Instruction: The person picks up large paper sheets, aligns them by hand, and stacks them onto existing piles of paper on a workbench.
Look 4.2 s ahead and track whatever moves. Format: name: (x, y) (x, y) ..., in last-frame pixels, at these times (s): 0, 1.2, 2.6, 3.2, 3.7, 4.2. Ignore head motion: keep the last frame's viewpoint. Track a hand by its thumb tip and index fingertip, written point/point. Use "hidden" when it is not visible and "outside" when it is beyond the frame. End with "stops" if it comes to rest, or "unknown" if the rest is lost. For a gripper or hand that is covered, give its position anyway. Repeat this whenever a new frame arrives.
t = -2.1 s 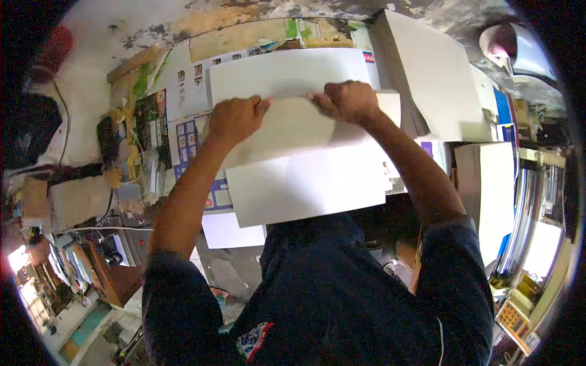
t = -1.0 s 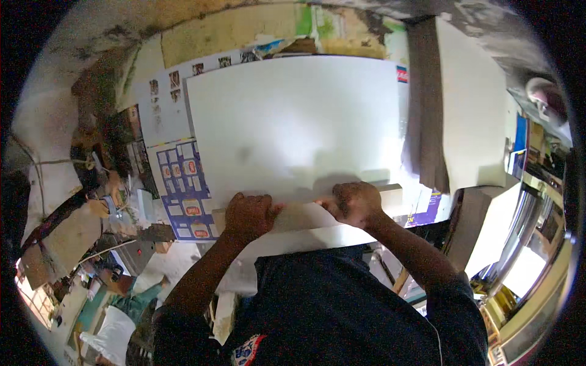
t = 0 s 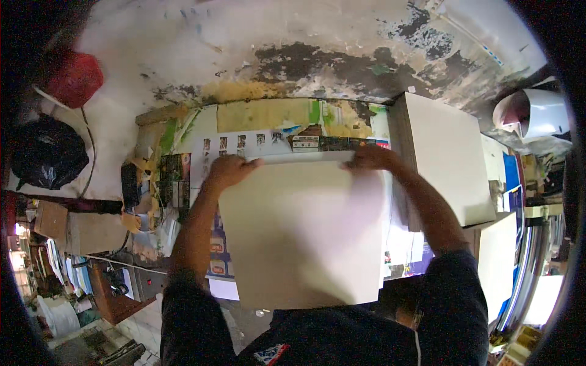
batch of large white and beige paper sheets: (302, 233) (297, 213) (302, 239) (303, 250) (299, 223) (297, 240)
left hand: (259, 163)/(238, 174) (251, 202)/(241, 173) (282, 300)/(269, 291) (291, 299)/(286, 292) (294, 291)/(282, 285) (281, 301)/(265, 288)
right hand: (341, 168)/(358, 170) (344, 194)/(343, 162) (378, 283)/(380, 277) (316, 294)/(325, 284) (311, 292)/(319, 283) (328, 300)/(336, 288)

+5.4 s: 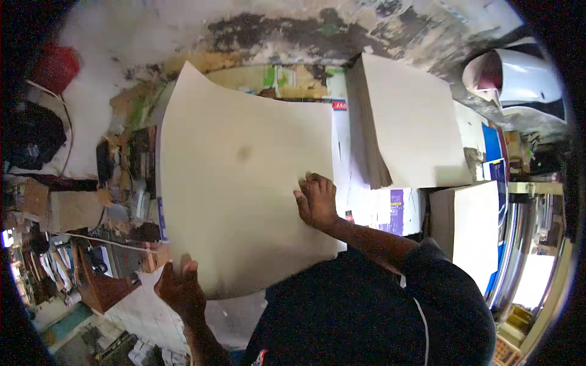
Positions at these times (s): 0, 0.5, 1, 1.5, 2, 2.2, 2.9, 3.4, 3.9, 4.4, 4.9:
batch of large white and beige paper sheets: (247, 188) (261, 177) (236, 166) (384, 188) (471, 239) (459, 230) (459, 228) (477, 235) stops
batch of large white and beige paper sheets: hidden (331, 217) (331, 217) (331, 217) (331, 217) (331, 217) (331, 217) (331, 217) (253, 214) (237, 198) (250, 166)
left hand: (189, 255)/(181, 264) (148, 282)/(126, 274) (159, 242)/(143, 236) (316, 142)/(287, 129) (506, 188)/(498, 174) (462, 172)/(461, 156) (443, 194)/(456, 175) (385, 238)/(389, 212) (264, 250)/(262, 236) (256, 230)/(246, 218) (256, 196)/(238, 200)
right hand: (296, 192)/(303, 178) (334, 145)/(327, 120) (307, 159)/(323, 109) (456, 237)/(442, 241) (481, 288)/(471, 288) (473, 276)/(460, 282) (484, 271)/(488, 268) (519, 265)/(533, 261) (309, 257)/(311, 240) (310, 224)/(313, 216) (284, 192)/(307, 196)

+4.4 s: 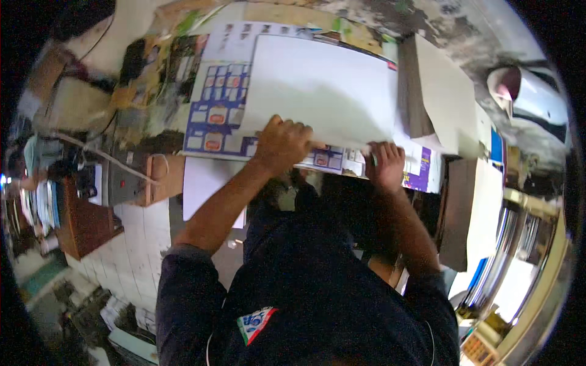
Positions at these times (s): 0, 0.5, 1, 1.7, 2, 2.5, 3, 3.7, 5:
batch of large white and beige paper sheets: (320, 96) (327, 80) (331, 74) (356, 67) (345, 64) (338, 87) (333, 93) (328, 126) (330, 105)
left hand: (314, 145)/(304, 132) (312, 117)/(287, 120) (308, 147)/(285, 148) (222, 91)/(213, 89) (243, 8)/(246, 19) (281, 73)/(274, 56) (270, 75)/(264, 57) (238, 191)/(235, 184) (303, 178)/(296, 170)
right hand: (364, 153)/(370, 144) (341, 119)/(356, 131) (336, 147)/(355, 153) (438, 128)/(439, 125) (451, 82)/(436, 70) (371, 83)/(367, 72) (373, 104)/(373, 79) (380, 198)/(378, 196) (324, 179)/(327, 174)

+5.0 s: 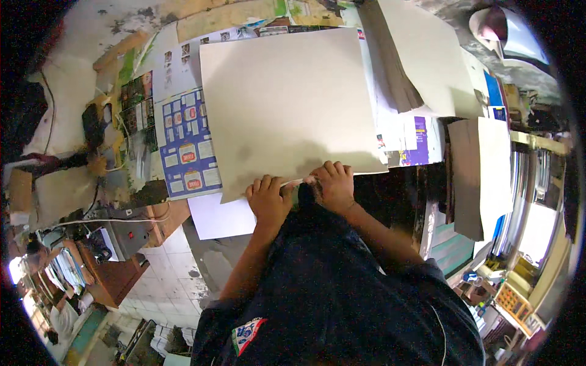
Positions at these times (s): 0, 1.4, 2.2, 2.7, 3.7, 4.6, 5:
batch of large white and beige paper sheets: (291, 110) (308, 107) (256, 56) (260, 56) (508, 172) (487, 172) (489, 173)
left hand: (291, 186)/(282, 180) (257, 159)/(249, 157) (206, 108)/(178, 99) (248, 81)/(225, 69) (516, 118)/(501, 106) (462, 126)/(477, 106) (401, 164)/(399, 143)
right hand: (314, 181)/(315, 174) (318, 126)/(319, 114) (337, 32)/(338, 17) (324, 38)/(332, 18) (508, 229)/(499, 229) (495, 216)/(507, 203) (448, 258)/(447, 260)

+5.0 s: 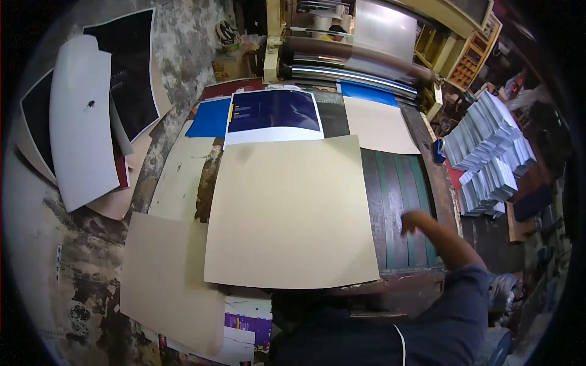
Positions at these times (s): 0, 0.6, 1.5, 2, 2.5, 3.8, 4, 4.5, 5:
left hand: (262, 356)/(247, 342) outside (392, 351)/(392, 347) outside/(336, 365) outside outside outside outside outside
right hand: (402, 238)/(406, 233) (318, 346)/(313, 347) outside outside outside outside outside outside outside/(246, 355)

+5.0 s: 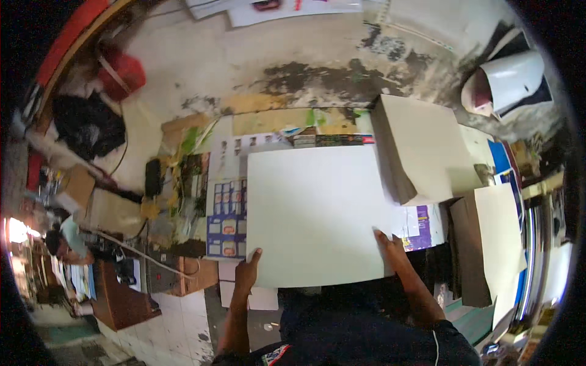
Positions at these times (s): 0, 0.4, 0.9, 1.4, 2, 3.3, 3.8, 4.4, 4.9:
stack of large white paper sheets: (316, 215) (316, 204) (314, 206) (311, 206) (312, 204) (312, 199) (299, 168) (303, 218) (304, 209)
left hand: (263, 257)/(253, 260) (262, 274)/(240, 255) (260, 272)/(250, 259) (261, 264)/(247, 253) (299, 252)/(293, 242) (303, 233)/(283, 239) (293, 169)/(258, 176) (275, 155)/(256, 164) (253, 156)/(253, 158)
right hand: (379, 233)/(380, 233) (377, 273)/(395, 247) (378, 264)/(389, 254) (386, 245)/(386, 245) (344, 252)/(354, 235) (331, 231)/(347, 229) (348, 166)/(371, 165) (324, 156)/(341, 161) (358, 150)/(353, 155)

